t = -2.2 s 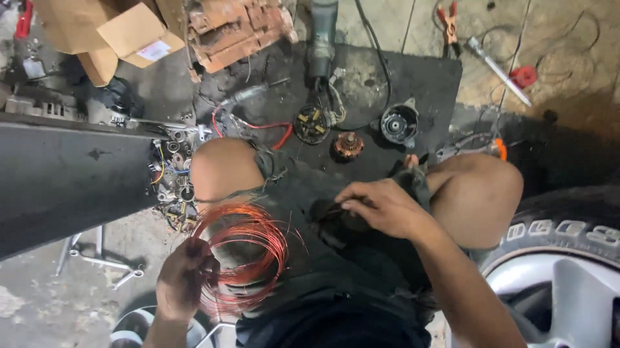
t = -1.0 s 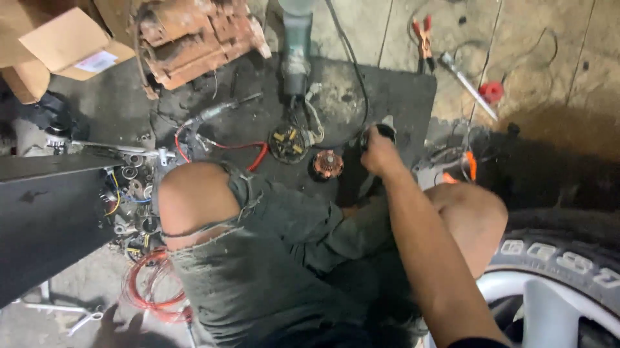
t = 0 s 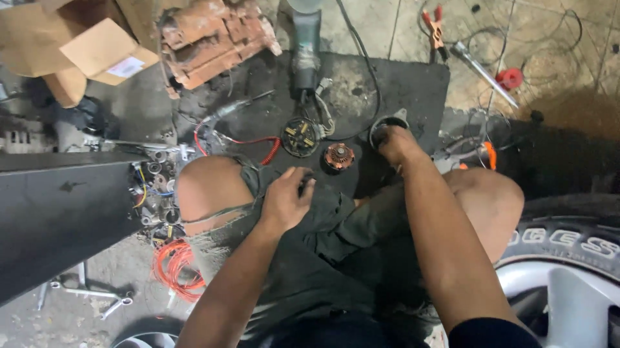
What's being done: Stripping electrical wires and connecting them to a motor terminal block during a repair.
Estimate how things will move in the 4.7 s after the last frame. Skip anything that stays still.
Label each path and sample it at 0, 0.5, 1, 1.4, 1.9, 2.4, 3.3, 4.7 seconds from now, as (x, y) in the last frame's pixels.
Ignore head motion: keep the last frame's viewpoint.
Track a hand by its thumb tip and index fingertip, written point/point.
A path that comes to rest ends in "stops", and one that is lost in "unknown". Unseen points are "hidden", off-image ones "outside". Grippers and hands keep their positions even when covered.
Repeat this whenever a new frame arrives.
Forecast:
copper-wound motor armature: (338, 157) (338, 157) (338, 157) (338, 157) (338, 157) (338, 157) (317, 136) hidden
left hand: (311, 182)/(311, 175) (328, 165)/(325, 155) (288, 141)/(285, 140) (177, 126)/(172, 120) (210, 116)/(204, 110) (212, 111)/(210, 112) (242, 123)/(234, 125) (248, 132)/(246, 129)
right hand: (382, 144)/(377, 134) (365, 124)/(377, 100) (312, 148)/(327, 130) (307, 140)/(313, 126) (241, 130)/(235, 127) (348, 142)/(355, 126) (297, 164)/(321, 101) (323, 164)/(329, 118)

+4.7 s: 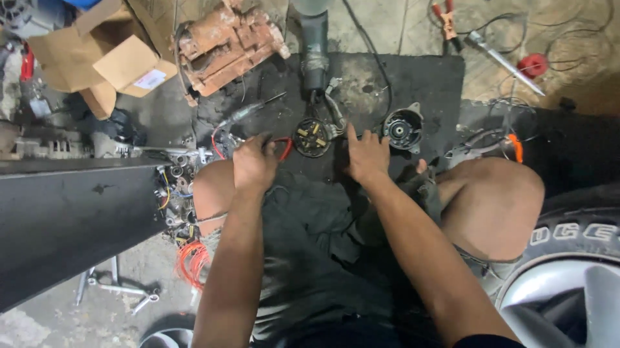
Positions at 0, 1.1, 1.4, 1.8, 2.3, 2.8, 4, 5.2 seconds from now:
round brush holder plate with cable: (312, 137) (294, 131) (292, 133) (308, 154) (341, 174) (333, 177) (331, 177) (330, 133)
left hand: (271, 143)/(269, 141) (262, 135)/(254, 133) (268, 144)/(259, 142) (288, 155)/(272, 151) (342, 194)/(338, 188) (339, 193)/(334, 187) (330, 189)/(327, 183) (307, 148)/(303, 140)
right hand: (347, 172)/(352, 126) (318, 137)/(322, 147) (304, 133)/(307, 144) (325, 159)/(321, 146) (356, 189)/(352, 168) (351, 191)/(357, 170) (348, 192)/(352, 169) (345, 142)/(342, 143)

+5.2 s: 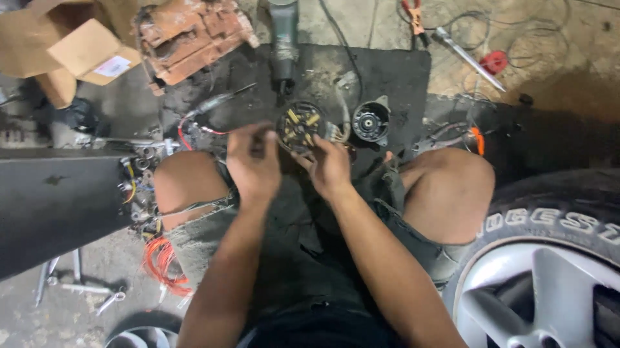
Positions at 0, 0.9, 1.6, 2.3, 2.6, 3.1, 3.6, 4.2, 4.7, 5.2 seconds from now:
coil of copper wire: (167, 266) (167, 266) (167, 266) (167, 266) (167, 266) (167, 266) (133, 339) (110, 325) stops
round brush holder plate with cable: (302, 127) (99, 313) stops
wire cutting pliers: hidden hidden hidden hidden (244, 273) (230, 303) (218, 329) (203, 333) (192, 336) (249, 299)
short piece of copper wire: hidden hidden hidden hidden hidden hidden hidden (116, 221) (109, 232) (27, 305)
left hand: (273, 135)/(269, 127) (282, 152)/(277, 145) (281, 183)/(279, 174) (109, 282)/(100, 276) (173, 250)/(166, 243) (197, 231)/(196, 226) (133, 292)/(125, 288) (245, 299)/(247, 294) outside (247, 324)/(232, 304)
right hand: (313, 131)/(312, 134) (509, 138)/(523, 128) (357, 182)/(352, 184) (423, 42)/(414, 53) (270, 271)/(256, 254) (230, 297)/(213, 283) (157, 272)/(181, 262) (126, 237)/(125, 247) (110, 248)/(115, 249) (25, 319)/(48, 321)

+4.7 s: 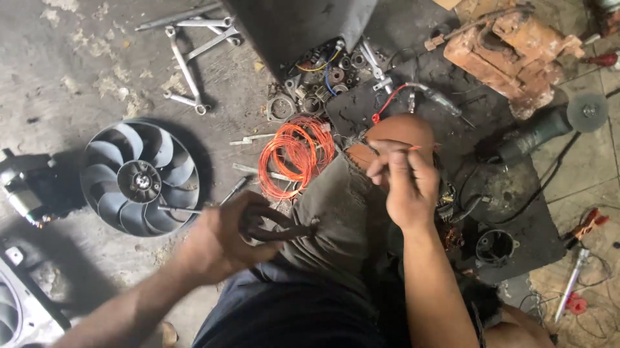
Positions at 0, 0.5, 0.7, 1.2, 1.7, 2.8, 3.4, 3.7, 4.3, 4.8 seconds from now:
wire cutting pliers: (283, 232) (289, 241) (272, 212) (301, 179) (303, 177) (292, 190) (281, 239) (288, 216) hidden hidden
short piece of copper wire: (413, 148) (355, 119) (363, 124) (371, 128) (380, 134) (408, 175) hidden hidden hidden hidden
left hand: (274, 244)/(265, 216) (282, 259)/(279, 229) (279, 219)/(268, 226) (302, 189)/(297, 192) (305, 185)/(299, 188) (282, 204)/(280, 194) (262, 250)/(271, 241) (284, 223)/(280, 204) (282, 172)/(277, 160) (363, 200)/(384, 177)
right hand: (396, 153)/(377, 147) (342, 124)/(315, 128) (348, 131)/(323, 131) (347, 143)/(321, 137) (354, 147)/(328, 141) (447, 163)/(435, 159) (589, 325)/(576, 318) (603, 324)/(605, 298) outside/(584, 340) (487, 331)/(468, 315)

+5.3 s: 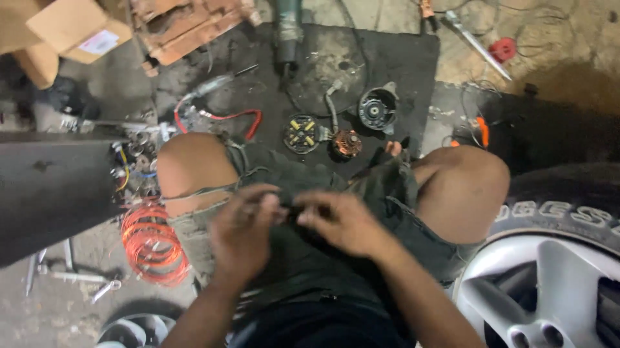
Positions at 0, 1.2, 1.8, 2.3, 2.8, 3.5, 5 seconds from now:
round brush holder plate with cable: (302, 133) (302, 133) (302, 133) (302, 133) hidden hidden (235, 236)
left hand: (275, 203)/(282, 195) (237, 198)/(237, 186) (291, 131)/(291, 128) (297, 119)/(286, 105) (323, 154)/(326, 118) (327, 158)/(332, 132) (221, 236)/(221, 224)
right hand: (304, 218)/(298, 204) (286, 150)/(278, 135) (341, 150)/(344, 159) unknown

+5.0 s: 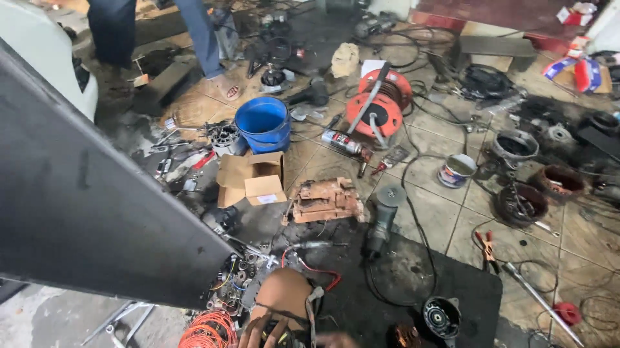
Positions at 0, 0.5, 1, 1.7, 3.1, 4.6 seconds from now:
round brush holder plate with cable: (288, 339) (279, 309) (262, 308) (263, 301) (272, 301) (268, 297)
left hand: (279, 331)/(286, 319) (262, 336)/(258, 299) (266, 327)/(264, 317) (260, 315)/(259, 314) (266, 324)/(265, 321) (270, 315)/(269, 316)
right hand: (332, 343)/(325, 336) (313, 326)/(322, 331) (275, 335)/(269, 308) (272, 325)/(256, 298) (277, 327)/(274, 312) (275, 320)/(278, 306)

